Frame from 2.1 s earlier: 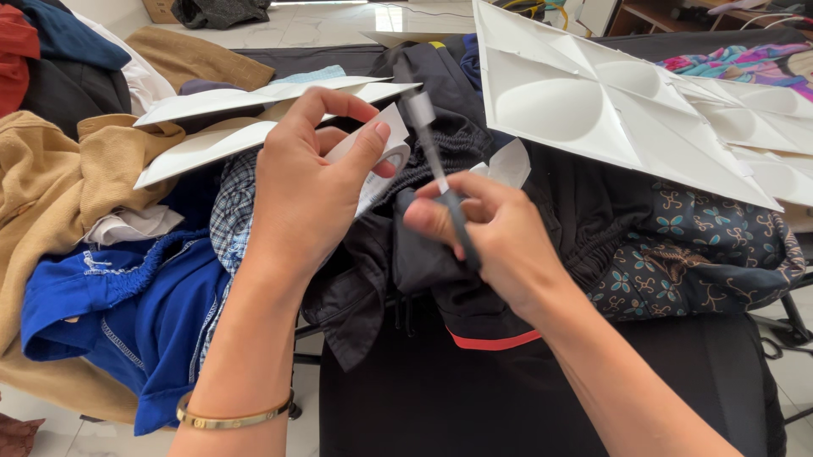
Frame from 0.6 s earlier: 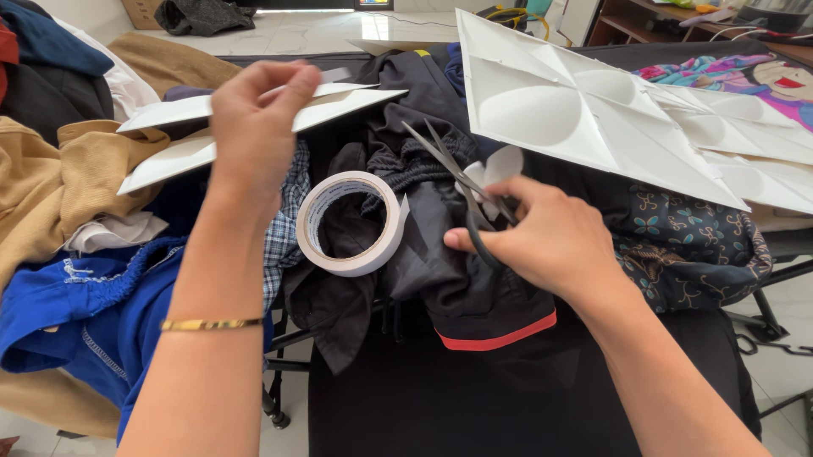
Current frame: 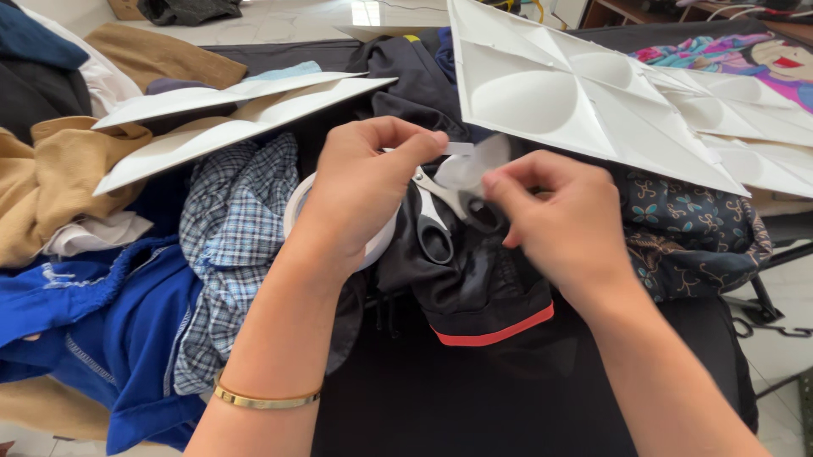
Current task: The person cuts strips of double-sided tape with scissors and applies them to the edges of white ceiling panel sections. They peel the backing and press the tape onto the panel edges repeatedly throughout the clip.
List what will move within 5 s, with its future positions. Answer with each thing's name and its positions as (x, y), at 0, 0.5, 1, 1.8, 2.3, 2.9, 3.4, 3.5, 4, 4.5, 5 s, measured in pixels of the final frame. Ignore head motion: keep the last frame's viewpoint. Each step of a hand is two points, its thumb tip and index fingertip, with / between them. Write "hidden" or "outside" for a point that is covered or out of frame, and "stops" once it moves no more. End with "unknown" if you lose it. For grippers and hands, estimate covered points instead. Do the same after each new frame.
roll of double-sided tape: (333, 222) (333, 222) (333, 222) (333, 222) (333, 222) (333, 222) (333, 222) (333, 222) (333, 222) (333, 222) (375, 213)
white embossed ceiling panel: (575, 76) (575, 76) (574, 59) (565, 58) (565, 59) (566, 61) (565, 61) (565, 61) (575, 62) (583, 64) (592, 71)
small strip of tape: (457, 149) (507, 146) (539, 97) (495, 114) (494, 115) (495, 118) (488, 124) (488, 124) (514, 111) (514, 111) hidden
left hand: (440, 136)/(440, 147) (478, 144)/(479, 156) (470, 94)/(471, 129) (470, 119)/(481, 140) (478, 118)/(480, 145) (484, 127)/(479, 148) (479, 134)/(475, 155) (479, 135)/(476, 156) (500, 118)/(501, 136) (487, 99)/(491, 134) (404, 186)/(362, 178)
right hand: (488, 180)/(489, 185) (519, 157)/(518, 163) (565, 117)/(554, 129) (519, 129)/(529, 148) (512, 131)/(525, 149) (507, 130)/(517, 144) (499, 138)/(517, 150) (496, 138)/(517, 149) (546, 118)/(580, 98) (533, 160)/(541, 120) (437, 242)/(463, 179)

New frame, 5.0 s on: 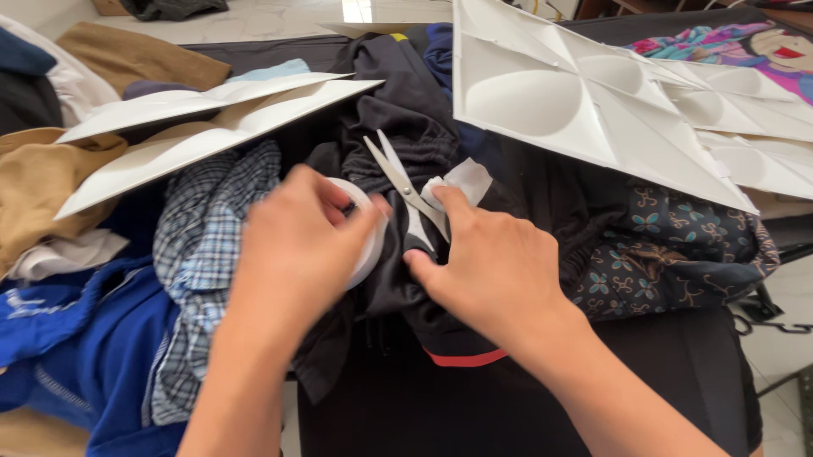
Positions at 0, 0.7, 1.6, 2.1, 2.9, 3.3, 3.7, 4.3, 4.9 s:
roll of double-sided tape: (353, 231) (375, 204) (415, 196) (418, 198) (353, 193) (353, 196) (353, 195) (352, 196) (355, 183)
black-handled scissors: (410, 196) (431, 155) (491, 119) (510, 121) (435, 197) (413, 189) (414, 185) (415, 187) (416, 193)
left hand: (380, 208)/(335, 198) (393, 199)/(339, 126) (434, 183)/(415, 174) (443, 179)/(426, 176) (353, 131)/(347, 138) (352, 135)/(349, 139) (352, 134)/(349, 141) (352, 135)/(349, 140) (360, 140)/(341, 129)
right hand: (418, 263)/(446, 195) (415, 218)/(424, 150) (455, 176)/(480, 122) (465, 171)/(492, 123) (420, 251)/(430, 229) (391, 229)/(407, 218) (397, 223)/(410, 216) (396, 233)/(408, 224) (395, 243)/(409, 222)

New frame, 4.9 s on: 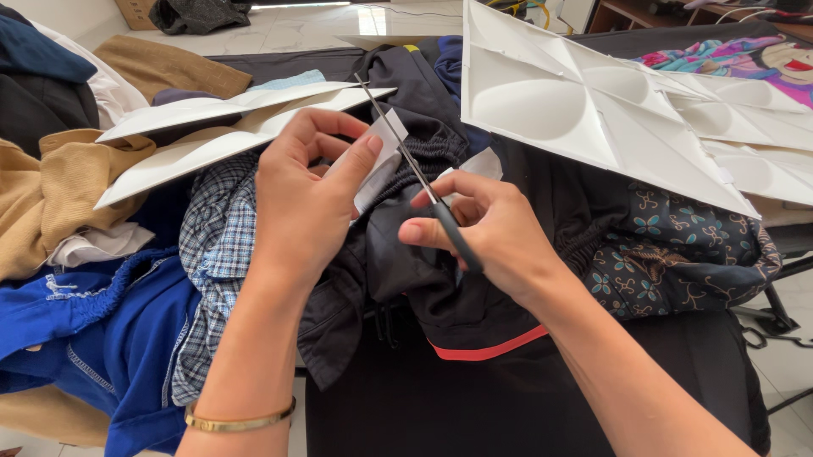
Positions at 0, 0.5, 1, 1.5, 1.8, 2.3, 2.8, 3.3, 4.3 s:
roll of double-sided tape: (370, 180) (344, 203) (315, 209) stops
black-handled scissors: (427, 188) (433, 177) (427, 196) (428, 206) (450, 199) stops
white embossed ceiling panel: (584, 84) (584, 84) (584, 84) (584, 84) (584, 84) (584, 84) (586, 79) (555, 78) (549, 80)
small strip of tape: (396, 124) (410, 134) (403, 169) (406, 138) (486, 168) (589, 195) (767, 154) (707, 154) (542, 216)
left hand: (376, 139)/(358, 129) (358, 178)/(326, 141) (388, 155)/(383, 146) (383, 138)/(378, 143) (464, 166)/(462, 173) (578, 182)/(559, 191) (591, 157)/(583, 171) (447, 93)/(463, 102) (514, 211)/(536, 230)
right hand: (406, 235)/(420, 217) (411, 255)/(455, 193) (422, 271)/(456, 194) (450, 264)/(475, 198) (507, 179)/(508, 181) (613, 195)/(612, 192) (798, 168)/(788, 172) (776, 176)/(713, 173) (622, 223)/(558, 231)

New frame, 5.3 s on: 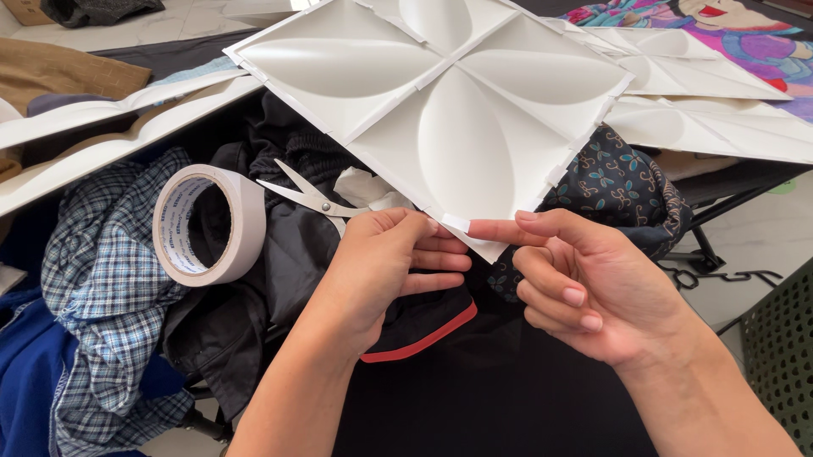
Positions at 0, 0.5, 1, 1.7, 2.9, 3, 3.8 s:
small strip of tape: (455, 222) (459, 225) (460, 229) (454, 225) (467, 234) stops
left hand: (426, 213)/(452, 235) (440, 204)/(455, 234) (444, 205)/(451, 233) (429, 202)/(450, 231) (458, 212)/(451, 232) (458, 212)/(451, 233) (448, 204)/(449, 225)
right hand: (532, 217)/(474, 239) (533, 215)/(472, 241) (532, 220)/(480, 241) (539, 216)/(472, 240) (560, 223)/(478, 248) (559, 225)/(477, 249) (529, 248)/(495, 224)

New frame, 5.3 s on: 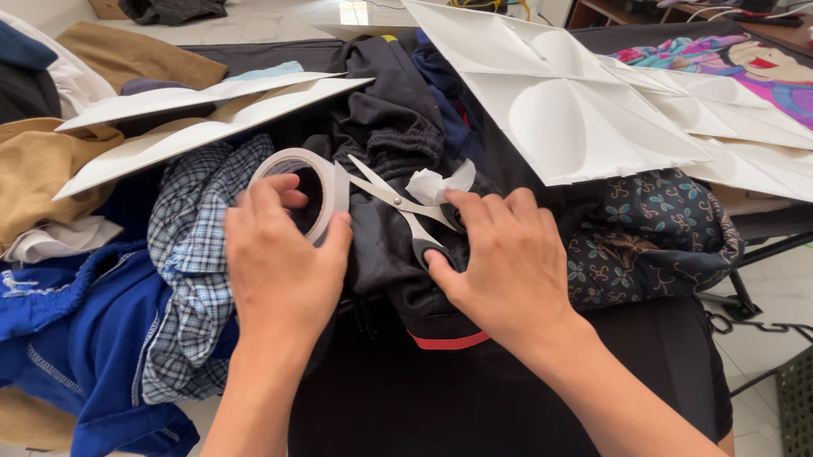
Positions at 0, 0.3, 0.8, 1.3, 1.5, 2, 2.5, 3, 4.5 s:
roll of double-sided tape: (301, 197) (294, 188) (255, 202) (275, 209) (286, 212) (282, 214) (254, 214) stops
black-handled scissors: (400, 202) (407, 211) (385, 177) (358, 110) (337, 114) (343, 101) (358, 134) (338, 182) (337, 180)
left hand: (336, 214)/(289, 179) (319, 206)/(268, 153) (279, 192)/(243, 138) (295, 211)/(269, 148) (308, 218)/(286, 156) (296, 200)/(273, 169) (261, 201)/(242, 165) (244, 211)/(227, 167) (259, 209)/(243, 168)
right hand: (431, 254)/(451, 196) (437, 256)/(447, 199) (370, 243)/(366, 190) (324, 159)/(334, 117) (303, 164)/(308, 116) (304, 150)/(315, 92) (328, 179)/(338, 136) (331, 243)/(346, 207) (339, 249)/(353, 199)

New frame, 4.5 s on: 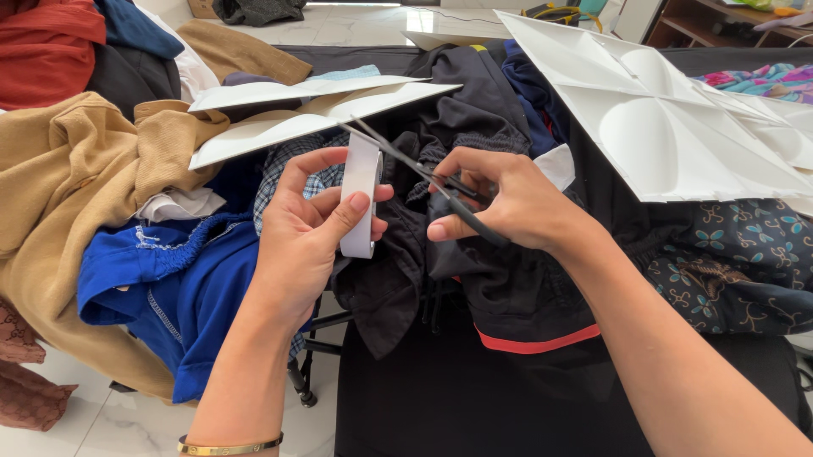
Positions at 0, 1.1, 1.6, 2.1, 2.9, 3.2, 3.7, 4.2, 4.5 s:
roll of double-sided tape: (361, 201) hidden (362, 205) (370, 153) (372, 182) stops
black-handled scissors: (426, 175) (417, 181) (420, 182) (473, 153) (498, 197) (501, 193) (475, 197) (458, 175) (458, 175)
small strip of tape: hidden hidden (371, 147) (453, 107) (477, 169) (443, 118) (497, 164) (596, 200) (613, 205)
right hand: (429, 239)/(440, 194) (424, 238)/(431, 209) (426, 240)/(434, 209) (457, 219)/(491, 193) (498, 266)/(536, 209) (500, 263)/(544, 190) (505, 262)/(528, 222) (615, 200)/(617, 199) (639, 211)/(644, 216)

